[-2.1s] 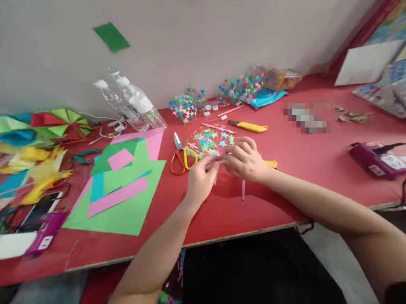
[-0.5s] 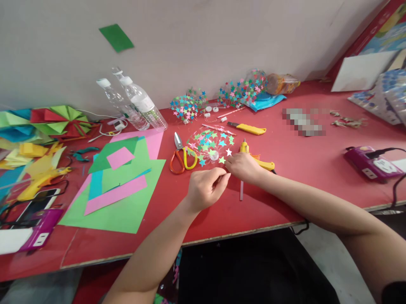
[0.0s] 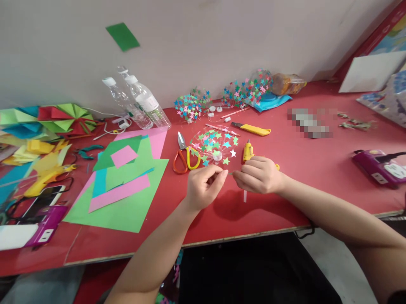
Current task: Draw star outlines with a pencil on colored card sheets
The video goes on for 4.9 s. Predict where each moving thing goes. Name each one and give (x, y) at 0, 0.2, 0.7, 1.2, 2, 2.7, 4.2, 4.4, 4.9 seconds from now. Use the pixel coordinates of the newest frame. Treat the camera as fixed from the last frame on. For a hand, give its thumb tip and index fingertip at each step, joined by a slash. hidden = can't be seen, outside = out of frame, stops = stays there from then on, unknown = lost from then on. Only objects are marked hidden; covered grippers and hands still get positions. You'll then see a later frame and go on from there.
yellow hot glue gun: (249, 154) (249, 154) (249, 154) (250, 158) (251, 152) (245, 171) (245, 173) stops
small green paper star: hidden (232, 176) (231, 172) hidden hidden (210, 156) stops
left hand: (227, 171)/(224, 181) (232, 170)/(231, 182) (230, 173)/(230, 177) (211, 165)/(212, 168) (207, 158)/(208, 160) stops
right hand: (236, 177)/(238, 178) (237, 178)/(239, 180) (236, 171)/(235, 172) (251, 156)/(251, 152) (251, 157)/(252, 150) (239, 179)/(250, 180) (236, 183)/(252, 181) stops

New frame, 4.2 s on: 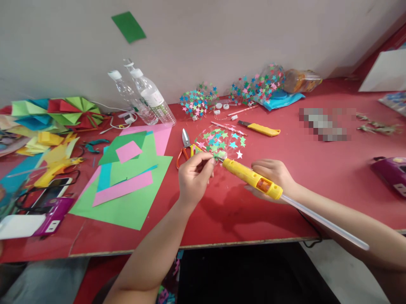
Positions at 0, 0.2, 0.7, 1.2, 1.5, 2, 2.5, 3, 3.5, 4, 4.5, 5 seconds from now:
yellow hot glue gun: (252, 178) (252, 178) (252, 179) (252, 177) (268, 156) (256, 160) (251, 147) stops
small green paper star: (216, 157) (216, 157) (216, 158) (218, 157) (218, 161) (212, 157) (235, 176) (242, 169) (229, 166) (225, 171) (225, 170) (225, 168)
left hand: (214, 159)/(216, 163) (214, 160)/(216, 163) (213, 159)/(214, 162) (215, 162)/(218, 166) (213, 167)/(217, 168) (210, 158)/(209, 163) (234, 175)/(232, 179) (220, 170)/(222, 168) (219, 170)/(223, 167) (217, 171)/(221, 168) (221, 172)/(225, 170) (221, 169)/(225, 169)
right hand: (243, 187)/(259, 186) (243, 187)/(260, 186) (243, 186)/(259, 187) (244, 184)/(261, 186) (258, 162)/(264, 164) (266, 167)/(263, 161) (244, 181)/(242, 181) (249, 172)/(248, 173) (232, 169)/(234, 171) (229, 171)/(229, 172) (229, 168)/(228, 170) (228, 164)/(228, 165)

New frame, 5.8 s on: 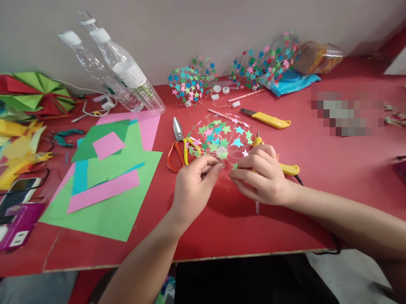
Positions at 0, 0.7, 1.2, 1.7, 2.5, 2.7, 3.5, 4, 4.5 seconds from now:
left hand: (221, 166)/(220, 171) (219, 165)/(218, 171) (214, 163)/(215, 167) (213, 158)/(213, 162) (211, 156)/(211, 160) (211, 156)/(211, 160) (210, 156)/(210, 160) (209, 154)/(208, 158) (209, 153)/(209, 158)
right hand: (234, 175)/(233, 177) (227, 134)/(217, 130) (241, 134)/(233, 139) (233, 137)/(219, 137) (237, 132)/(236, 132) (237, 133)/(233, 136) (241, 144)/(232, 142) (256, 125)/(241, 125) (252, 124)/(241, 129)

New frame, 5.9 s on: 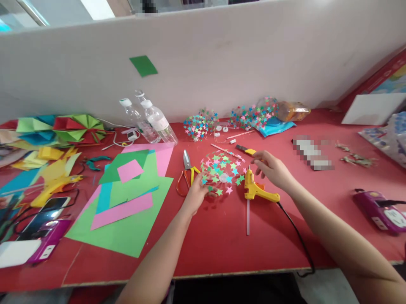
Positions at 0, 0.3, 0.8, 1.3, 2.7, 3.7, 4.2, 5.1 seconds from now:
wire string light with white battery box: (217, 134) (217, 134) (217, 134) (217, 134) (217, 134) (217, 134) (217, 134) (260, 118)
right hand: (254, 160)/(252, 158) (238, 150)/(235, 149) (238, 150)/(230, 150) (257, 158)/(251, 156) (283, 183)/(280, 180) (272, 178)/(267, 180) (227, 140)/(228, 137) (264, 115)/(262, 113)

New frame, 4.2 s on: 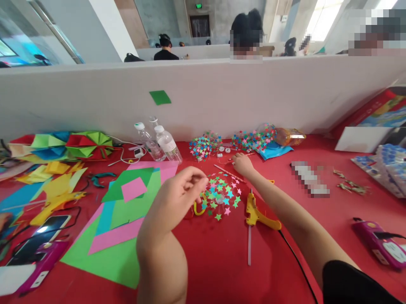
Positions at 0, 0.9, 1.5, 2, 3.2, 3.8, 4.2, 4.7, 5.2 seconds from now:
wire string light with white battery box: (220, 155) (261, 148) (234, 155) (241, 152) (232, 161) (227, 185) (227, 204) (256, 228) (252, 231)
left hand: (204, 180)/(203, 182) (229, 173)/(229, 173) (245, 147)/(250, 149) (249, 146)/(255, 149) (247, 146)/(249, 155) (232, 173)/(239, 171) (239, 194)/(245, 195) (242, 211)/(250, 214) (251, 204)/(255, 186)
right hand: (230, 162)/(230, 159) (265, 147)/(263, 145) (263, 151)/(258, 150) (249, 155)/(246, 158) (254, 160)/(250, 155) (256, 167)/(248, 167) (250, 173)/(246, 164) (264, 172)/(264, 170) (256, 188)/(254, 189)

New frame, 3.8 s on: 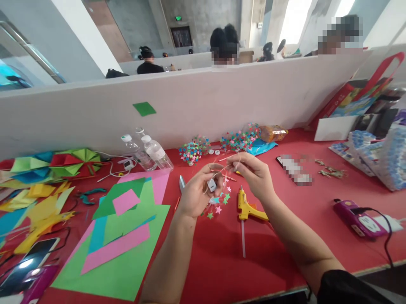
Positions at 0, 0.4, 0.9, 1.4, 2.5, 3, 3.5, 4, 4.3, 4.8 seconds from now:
wire string light with white battery box: (213, 183) (212, 201) (233, 215) (231, 220) (247, 219) (228, 183) (256, 200) (279, 219) (271, 242) (224, 223)
left hand: (215, 172)/(221, 169) (223, 191)/(230, 190) (219, 202)/(228, 205) (230, 196)/(233, 180) (231, 196)/(234, 199) (204, 184)/(210, 201) (237, 226)/(238, 255) (261, 266)/(258, 294) (263, 272)/(264, 295) (205, 235)/(214, 237)
right hand: (234, 164)/(227, 164) (230, 170)/(227, 161) (240, 166)/(240, 165) (235, 181)/(232, 182) (238, 189)/(227, 181) (247, 185)/(235, 178) (286, 169)/(298, 157) (268, 178)/(256, 174) (271, 173)/(262, 177) (219, 221)/(211, 207)

